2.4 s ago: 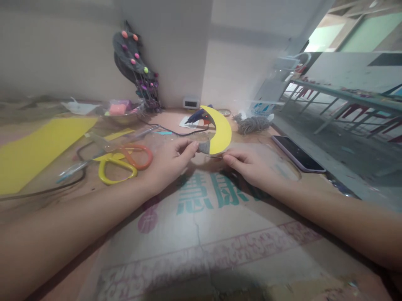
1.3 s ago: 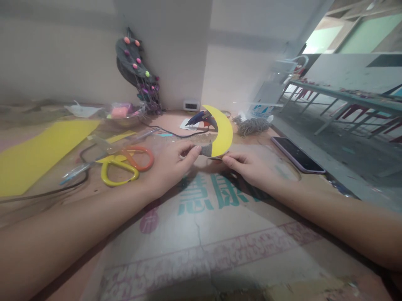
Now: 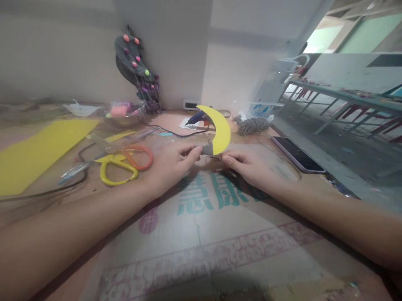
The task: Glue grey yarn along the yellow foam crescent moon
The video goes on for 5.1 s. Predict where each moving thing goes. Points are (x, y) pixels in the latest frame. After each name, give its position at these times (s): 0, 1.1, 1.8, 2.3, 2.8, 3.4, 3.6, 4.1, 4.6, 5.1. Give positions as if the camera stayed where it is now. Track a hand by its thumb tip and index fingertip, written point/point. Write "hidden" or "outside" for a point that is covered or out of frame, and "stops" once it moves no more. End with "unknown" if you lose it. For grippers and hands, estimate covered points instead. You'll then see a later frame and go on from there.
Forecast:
yellow foam crescent with grey yarn: (222, 133) (219, 130) (231, 132) (231, 133) (248, 169) (239, 149) (235, 141) (214, 172) (208, 175) (203, 173)
left hand: (201, 150)/(198, 162) (200, 147)/(198, 160) (209, 158)/(205, 155) (208, 153)/(206, 157) (209, 161)/(207, 167) (202, 152)/(206, 154) (199, 148)/(202, 149) (201, 149)/(202, 145) (200, 145)/(197, 156) (195, 142)/(193, 154)
right hand: (221, 158)/(218, 166) (219, 161)/(213, 164) (227, 147)/(235, 155) (226, 149)/(235, 157) unknown

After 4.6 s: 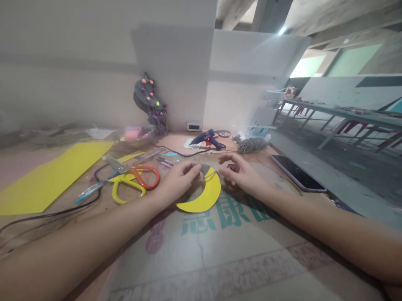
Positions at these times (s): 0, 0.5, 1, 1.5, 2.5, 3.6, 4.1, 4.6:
blue hot glue gun: (207, 137) (207, 137) (207, 137) (205, 139) (212, 147) (199, 137) (201, 137) (195, 136)
small white paper square: (192, 143) (192, 143) (192, 143) (192, 143) (200, 160) (190, 150) (191, 151) (182, 151)
right hand: (217, 170)/(219, 161) (217, 178)/(220, 183) (223, 152)/(222, 143) (204, 148)/(207, 144) (207, 157)/(207, 158) (195, 145)/(200, 147) (197, 146)/(202, 145) (190, 144)/(194, 145)

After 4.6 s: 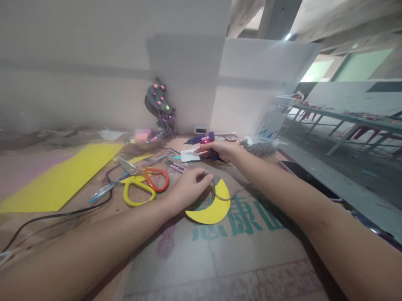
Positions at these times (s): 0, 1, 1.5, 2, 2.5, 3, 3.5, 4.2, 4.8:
yellow foam crescent with grey yarn: (219, 207) (220, 208) (217, 198) stops
blue hot glue gun: (203, 140) (205, 135) (236, 142) (249, 175) (246, 180) (246, 181) (244, 180) (246, 181) (247, 178)
small white paper square: (190, 155) (195, 148) stops
left hand: (214, 175)/(210, 185) (214, 176)/(212, 186) (208, 168)/(209, 180) (207, 166)/(205, 179) stops
right hand: (198, 148)/(202, 149) (197, 142)/(201, 143) (229, 150)/(228, 151) (241, 184)/(240, 188) stops

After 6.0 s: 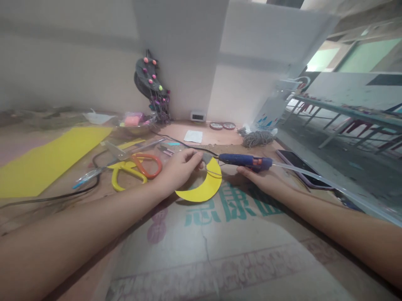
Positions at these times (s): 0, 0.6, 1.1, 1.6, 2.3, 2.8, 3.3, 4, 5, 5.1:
yellow foam crescent with grey yarn: (211, 186) (213, 186) (213, 188) (212, 186) (215, 195) (214, 193) (215, 195) (214, 194) (217, 206) (218, 208)
blue hot glue gun: (244, 161) (246, 135) (208, 129) stops
left hand: (203, 154)/(201, 166) (205, 155)/(203, 167) (206, 155)/(204, 168) (206, 155)/(203, 168) (210, 162)/(206, 175) (209, 161)/(206, 174) (210, 162)/(205, 176) (209, 162)/(205, 175) (215, 170)/(206, 183) (215, 171)/(206, 183)
right hand: (236, 167)/(239, 172) (236, 141)/(235, 146) (206, 134)/(212, 134) (228, 156)/(235, 157) (222, 167)/(218, 172) (228, 162)/(229, 167) (233, 159)/(228, 152) (225, 172)/(225, 173) stops

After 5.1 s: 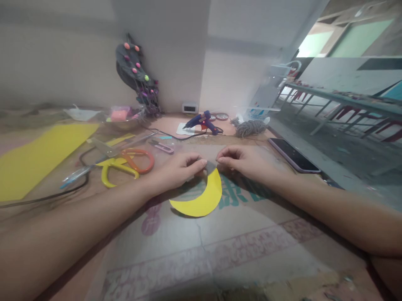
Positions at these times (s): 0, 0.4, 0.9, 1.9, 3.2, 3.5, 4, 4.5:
yellow foam crescent with grey yarn: (211, 197) (211, 190) (211, 193) (212, 192) (210, 194) (209, 189) (210, 191) (210, 192)
small pink thread snips: (163, 147) (163, 147) (163, 147) (163, 147) hidden (209, 127) (228, 161) (225, 164)
right hand: (217, 159)/(216, 162) (226, 148)/(222, 149) (217, 162)/(218, 168) (216, 160)/(218, 169) (172, 138)/(170, 138) (221, 133)/(212, 133) (231, 164)/(223, 156) (229, 164)/(222, 160)

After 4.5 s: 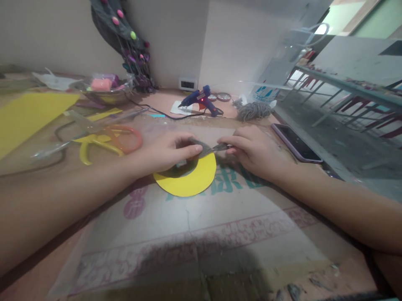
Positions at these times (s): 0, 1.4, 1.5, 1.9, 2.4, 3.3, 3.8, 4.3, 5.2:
small pink thread snips: (222, 147) (224, 147) (222, 149) (221, 150) (220, 150) (229, 143) (217, 151) (210, 151) (221, 156)
left hand: (203, 149)/(198, 157) (205, 151)/(199, 159) (205, 151)/(199, 159) (205, 151)/(199, 159) (204, 152)/(199, 159) (203, 147)/(197, 156) (203, 143)/(195, 154) (205, 146)/(196, 156) (203, 139)/(196, 151)
right hand: (226, 148)/(219, 143) (226, 149)/(219, 144) (225, 151)/(218, 145) (224, 151)/(218, 145) (224, 151)/(218, 147) (232, 147)/(223, 138) (220, 154)/(215, 146) (216, 152)/(216, 148) (215, 160)/(216, 150)

